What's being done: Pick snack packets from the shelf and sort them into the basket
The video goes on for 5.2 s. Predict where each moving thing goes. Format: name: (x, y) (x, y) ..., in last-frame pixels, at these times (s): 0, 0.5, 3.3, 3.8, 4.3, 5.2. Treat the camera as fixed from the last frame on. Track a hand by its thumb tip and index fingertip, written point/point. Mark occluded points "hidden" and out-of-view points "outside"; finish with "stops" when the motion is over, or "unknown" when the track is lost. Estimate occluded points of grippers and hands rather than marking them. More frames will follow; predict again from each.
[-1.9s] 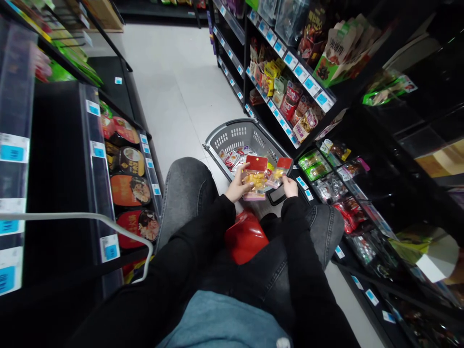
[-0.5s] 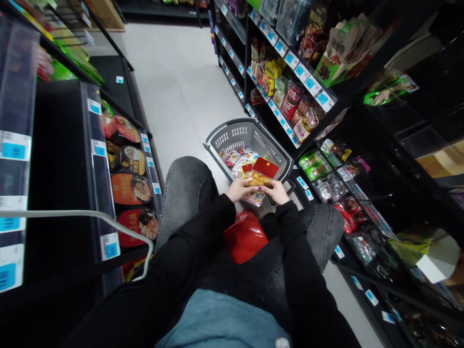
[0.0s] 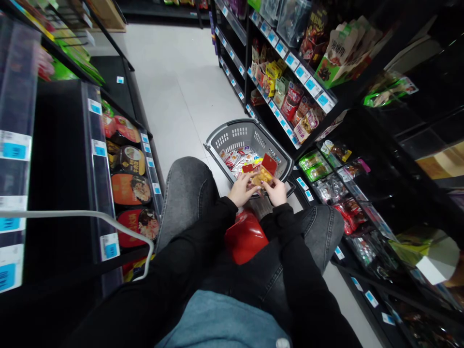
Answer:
stack of red and yellow snack packets: hidden hidden hidden hidden outside (247, 175)
left hand: (260, 187)/(257, 174) (258, 183)/(258, 185) (251, 205)/(250, 205) (254, 205)/(253, 205) (259, 202)/(258, 202) (247, 176)/(248, 169)

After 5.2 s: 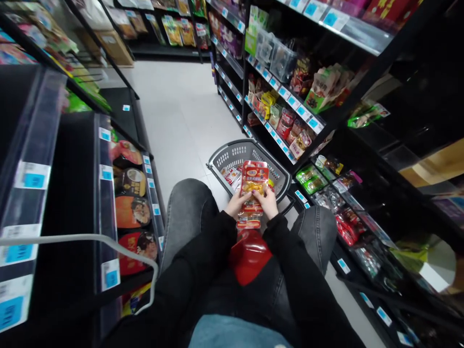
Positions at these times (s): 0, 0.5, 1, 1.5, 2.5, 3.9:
stack of red and yellow snack packets: (252, 191) (258, 192) (240, 181) (253, 192) stops
left hand: (252, 192)/(252, 185) (257, 192)/(254, 183) (243, 185)/(235, 169) (255, 193)/(254, 192) (258, 197)/(254, 198) (258, 199)/(254, 194)
right hand: (252, 191)/(255, 190) (261, 188)/(264, 188) (285, 179)/(283, 180) (259, 191)/(260, 194) (258, 198)/(257, 195) unknown

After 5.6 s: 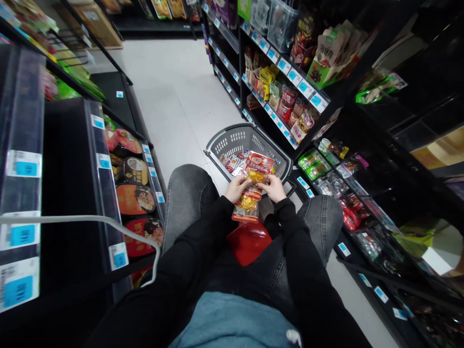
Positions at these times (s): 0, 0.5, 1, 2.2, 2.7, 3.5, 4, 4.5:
stack of red and yellow snack packets: (251, 188) (252, 186) (250, 179) (251, 179) (252, 180) (249, 180) (248, 177) (255, 174)
left hand: (252, 180)/(251, 183) (254, 181)/(252, 183) (252, 182)/(248, 172) (253, 182)/(252, 181) (256, 187)/(254, 182) (254, 183)/(252, 181) (251, 181)/(240, 158) (248, 177)/(246, 171)
right hand: (255, 184)/(260, 182) (259, 180)/(262, 177) (271, 173)/(273, 172) (253, 181)/(262, 186) (256, 185)/(259, 185) (267, 178)/(268, 176) (260, 182)/(262, 184) unknown

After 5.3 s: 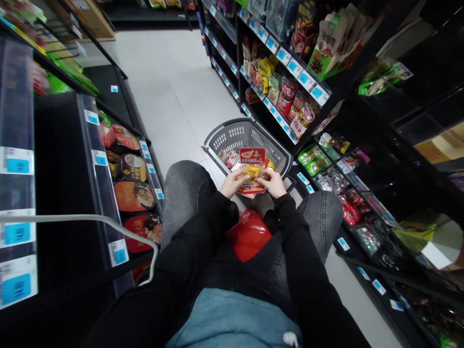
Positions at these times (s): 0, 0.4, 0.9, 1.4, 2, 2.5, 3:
left hand: (251, 176)/(251, 177) (252, 177)/(250, 181) (255, 182)/(255, 179) (255, 183)/(255, 179) (248, 178)/(242, 164) (255, 182)/(250, 181) (254, 182)/(251, 179)
right hand: (255, 179)/(257, 175) (253, 179)/(254, 176) (254, 178)/(256, 177) (253, 185)/(254, 178) (278, 170)/(279, 170) (254, 179)/(257, 179) (252, 179)/(253, 177)

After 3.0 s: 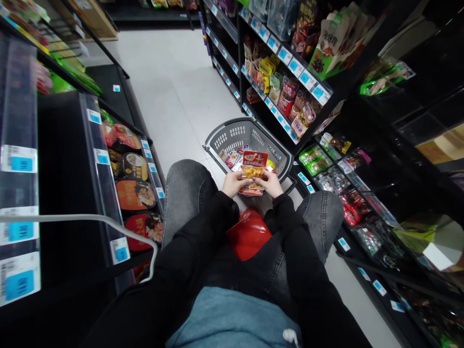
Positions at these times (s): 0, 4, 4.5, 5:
left hand: (254, 181)/(251, 178) (251, 199)/(248, 203) unknown

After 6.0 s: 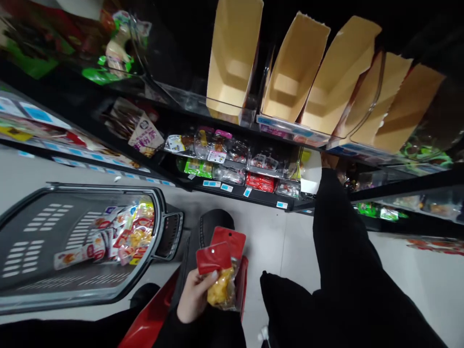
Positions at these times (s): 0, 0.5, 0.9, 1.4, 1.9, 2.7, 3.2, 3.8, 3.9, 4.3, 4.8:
pair of red-topped snack packets: (222, 270) (225, 262) (225, 258) (245, 270) outside (86, 335) (89, 333) (22, 329) (15, 330) (42, 335) (57, 325)
red-topped yellow snack packet: hidden hidden (344, 183) (244, 330) outside (47, 322) (55, 320) (109, 260) (96, 278) (6, 317) (6, 317)
left hand: (221, 273)/(223, 273) (223, 265)/(224, 266) (222, 261)/(220, 255) (232, 286)/(238, 283) outside/(169, 336) (82, 329)/(100, 313) (90, 322)/(103, 316) (23, 337)/outside (21, 338)/outside (47, 337)/outside (25, 345)/(60, 309)

